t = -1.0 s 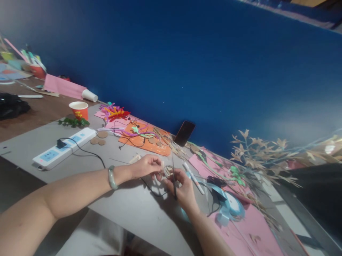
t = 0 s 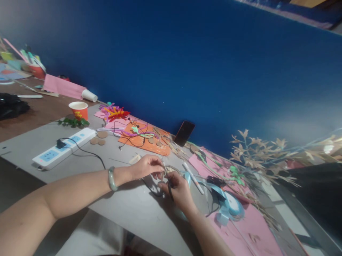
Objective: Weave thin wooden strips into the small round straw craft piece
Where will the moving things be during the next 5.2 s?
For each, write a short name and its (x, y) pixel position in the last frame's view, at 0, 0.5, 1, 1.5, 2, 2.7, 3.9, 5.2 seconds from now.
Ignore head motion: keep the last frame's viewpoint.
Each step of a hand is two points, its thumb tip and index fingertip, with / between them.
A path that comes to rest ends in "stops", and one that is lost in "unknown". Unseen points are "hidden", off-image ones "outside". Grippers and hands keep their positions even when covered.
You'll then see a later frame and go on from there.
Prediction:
black-handled scissors: (167, 178) (167, 178) (170, 177) (168, 177) (168, 177) (172, 174) (175, 176) (168, 177)
thin pale wooden strip: (163, 166) (163, 166) (161, 159) (161, 162) (161, 162) (161, 159) (161, 167) (160, 161)
left hand: (166, 169)/(163, 170) (166, 168)/(163, 171) (162, 158)/(158, 158) (162, 158)/(157, 158) (161, 159)/(157, 159) (162, 162)/(160, 161) (165, 169)/(162, 170) (162, 162)/(159, 162)
right hand: (160, 184)/(167, 180) (160, 184)/(167, 181) (161, 182)/(168, 175) (163, 180)/(168, 176) (164, 179)/(168, 176) (165, 177)/(171, 174) (166, 177)/(172, 172) (162, 182)/(168, 178)

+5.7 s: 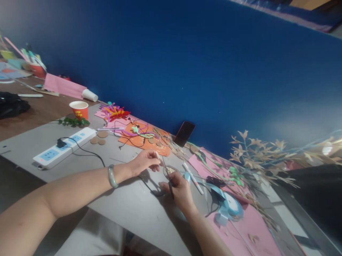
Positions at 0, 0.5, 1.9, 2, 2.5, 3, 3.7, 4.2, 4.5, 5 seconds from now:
black-handled scissors: (168, 177) (168, 178) (175, 176) (174, 176) (181, 173) (181, 173) (178, 171) (176, 175) (184, 169) (183, 172)
thin pale wooden strip: (161, 161) (163, 164) (166, 174) (165, 175) (149, 149) hidden hidden hidden hidden hidden
left hand: (162, 161)/(159, 162) (164, 169)/(161, 168) (166, 176)/(165, 176) (166, 177)/(165, 177) (150, 150)/(150, 150) (143, 158)/(143, 158) (153, 167)/(153, 167) (161, 176)/(161, 172) (159, 167)/(158, 164) (143, 158)/(142, 159)
right hand: (161, 182)/(168, 180) (159, 185)/(167, 177) (164, 180)/(171, 173) (165, 179)/(171, 173) (177, 173)/(179, 169) (178, 172)/(181, 168) (170, 174)/(175, 170) (167, 176)/(172, 171) (174, 173)/(180, 168) (180, 171)/(183, 167)

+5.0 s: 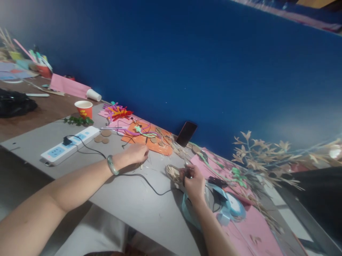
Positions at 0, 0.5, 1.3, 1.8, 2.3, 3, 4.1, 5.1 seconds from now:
black-handled scissors: (185, 171) (183, 173) (178, 174) (179, 175) (176, 176) (170, 177) stops
thin pale wooden strip: hidden hidden (165, 172) (167, 178) (165, 163) stops
left hand: (146, 157)/(145, 158) (139, 166)/(143, 166) (166, 176)/(164, 171) (165, 182)/(165, 180) (167, 166)/(164, 165) (167, 167)/(165, 166) (165, 165)/(163, 164) (166, 162)/(163, 160)
right hand: (182, 171)/(185, 166) (179, 172)/(182, 167) (167, 178)/(174, 170) (169, 177)/(175, 171) (167, 178)/(172, 172) (161, 182)/(168, 178) (163, 180)/(169, 178) (162, 180)/(169, 176)

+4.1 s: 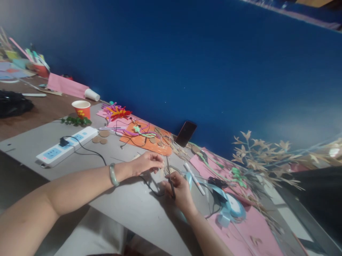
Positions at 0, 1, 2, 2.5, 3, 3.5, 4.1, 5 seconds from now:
black-handled scissors: (170, 177) (169, 178) (167, 178) (168, 177) (180, 173) (181, 173) (173, 177) (167, 179)
left hand: (164, 166)/(162, 164) (165, 163)/(162, 160) (165, 165)/(162, 165) (166, 165)/(162, 166) (165, 171)/(163, 168) (164, 174)/(165, 173) (165, 167)/(162, 166) (166, 166)/(163, 167)
right hand: (161, 181)/(168, 179) (160, 181)/(168, 177) (159, 183)/(166, 180) (161, 182)/(167, 181) (169, 174)/(174, 172) (169, 176)/(175, 171) (164, 177)/(170, 173) (158, 182)/(165, 180)

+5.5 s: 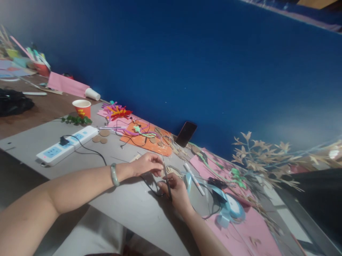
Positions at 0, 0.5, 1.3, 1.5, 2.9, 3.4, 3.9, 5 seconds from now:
thin pale wooden strip: (164, 169) (160, 168) (162, 163) (162, 162) stops
right hand: (158, 182)/(165, 180) (161, 180)/(168, 178) (162, 183)/(168, 179) (163, 182)/(169, 178) (167, 181)/(170, 177) stops

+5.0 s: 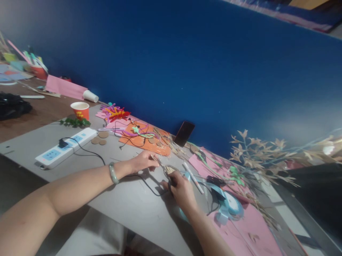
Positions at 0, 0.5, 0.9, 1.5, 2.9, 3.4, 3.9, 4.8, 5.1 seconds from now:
black-handled scissors: (167, 175) (168, 174) (170, 176) (180, 168) (167, 170) (169, 173) (171, 185) (174, 178) (175, 177)
thin pale wooden strip: (158, 162) (159, 162) (165, 174) (155, 155) hidden hidden hidden hidden hidden
thin pale wooden strip: hidden hidden hidden hidden hidden (148, 164) (162, 179) (160, 166) (161, 170)
left hand: (159, 165)/(159, 166) (160, 165)/(160, 166) (165, 174)/(164, 176) (156, 156)/(152, 161) unknown
right hand: (165, 180)/(168, 178) (166, 180)/(168, 178) (168, 178)/(169, 173) (180, 174)/(179, 168) (173, 176)/(171, 170) (171, 178)/(170, 173) (166, 180)/(170, 175) (169, 177)/(172, 172) (169, 176)/(173, 171)

